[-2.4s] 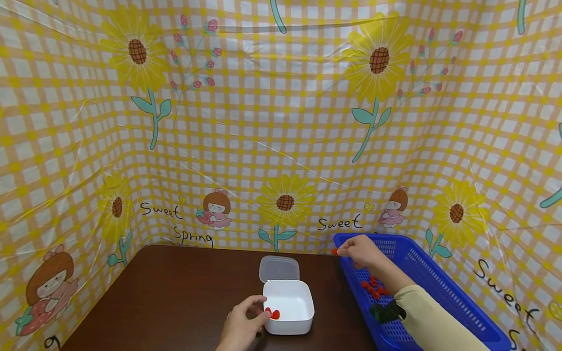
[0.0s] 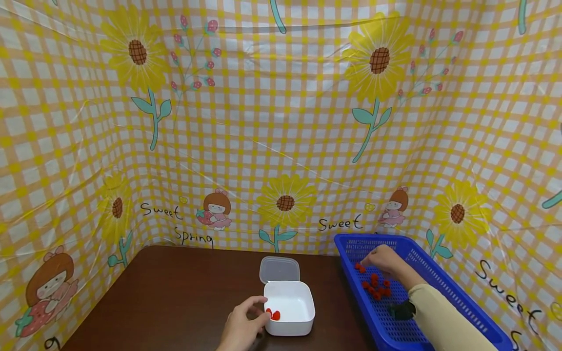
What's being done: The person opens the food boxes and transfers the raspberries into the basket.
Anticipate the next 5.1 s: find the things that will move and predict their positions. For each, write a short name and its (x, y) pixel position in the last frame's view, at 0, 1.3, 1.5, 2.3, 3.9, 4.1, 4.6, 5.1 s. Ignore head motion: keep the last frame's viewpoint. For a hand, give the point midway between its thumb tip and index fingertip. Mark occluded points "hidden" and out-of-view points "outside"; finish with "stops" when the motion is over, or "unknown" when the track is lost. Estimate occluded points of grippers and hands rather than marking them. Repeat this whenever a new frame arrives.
right hand: (376, 264) (333, 269) (326, 275) (299, 306) unknown

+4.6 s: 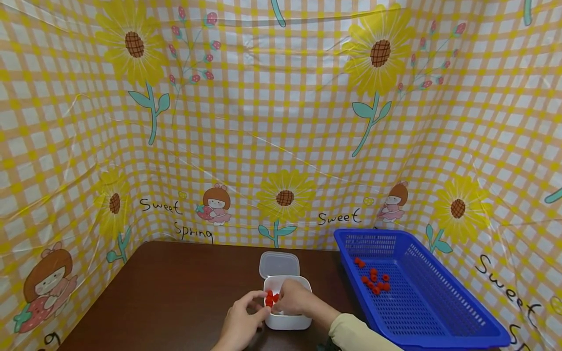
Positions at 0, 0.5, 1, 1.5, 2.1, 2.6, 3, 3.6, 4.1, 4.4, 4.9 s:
red raspberry: (276, 297) (277, 297) (276, 298) (275, 299) (276, 299) (280, 288) (290, 273) (313, 252) (336, 243) (348, 244) (366, 257)
right hand: (295, 308) (300, 301) (297, 300) (295, 300) (295, 297) (297, 287) (306, 272) (328, 251) (351, 242) (364, 244) (382, 258)

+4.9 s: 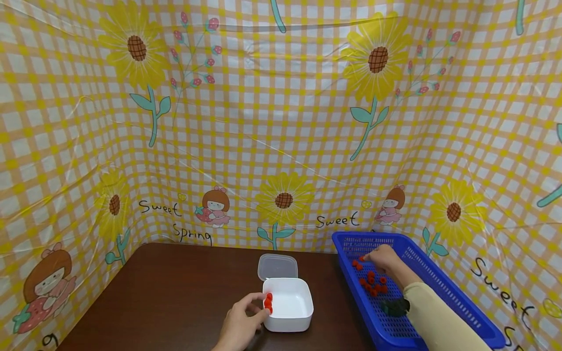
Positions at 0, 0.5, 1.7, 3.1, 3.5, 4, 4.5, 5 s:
right hand: (380, 260) (386, 268) (357, 253) (308, 275) (299, 282) (291, 288) (288, 298) (287, 306)

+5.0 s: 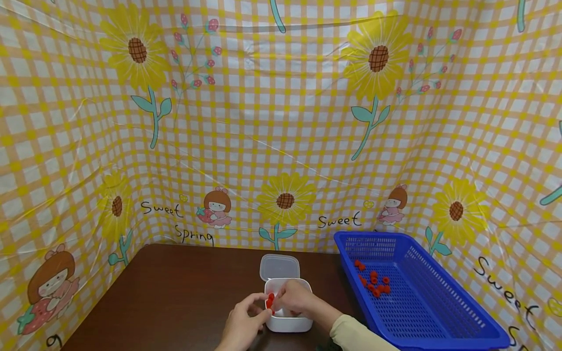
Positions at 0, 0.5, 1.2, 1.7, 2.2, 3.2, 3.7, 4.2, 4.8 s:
red raspberry: (273, 311) hidden hidden (275, 308) (281, 292) (321, 257) (344, 252) (366, 258) (379, 266)
right hand: (289, 307) (289, 310) (291, 311) (291, 307) (299, 292) (338, 257) (360, 251) (386, 257) (400, 263)

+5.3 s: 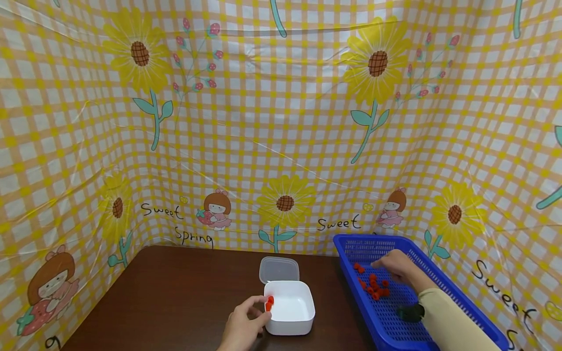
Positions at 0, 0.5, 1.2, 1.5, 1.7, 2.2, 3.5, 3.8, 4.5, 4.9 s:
right hand: (392, 263) (361, 254) (331, 265) (321, 271) (314, 274) (300, 280) (289, 302) stops

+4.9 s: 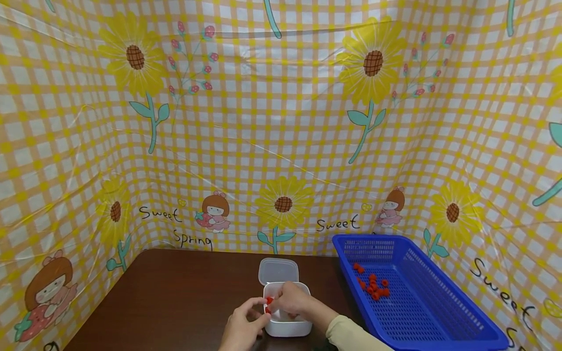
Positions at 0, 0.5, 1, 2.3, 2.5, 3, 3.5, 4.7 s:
red raspberry: (268, 310) (272, 303) (283, 290) (345, 264) (352, 266) (369, 272) hidden hidden
right hand: (288, 307) (290, 299) (299, 286) (360, 262) (368, 265) (387, 271) (395, 278) (345, 260)

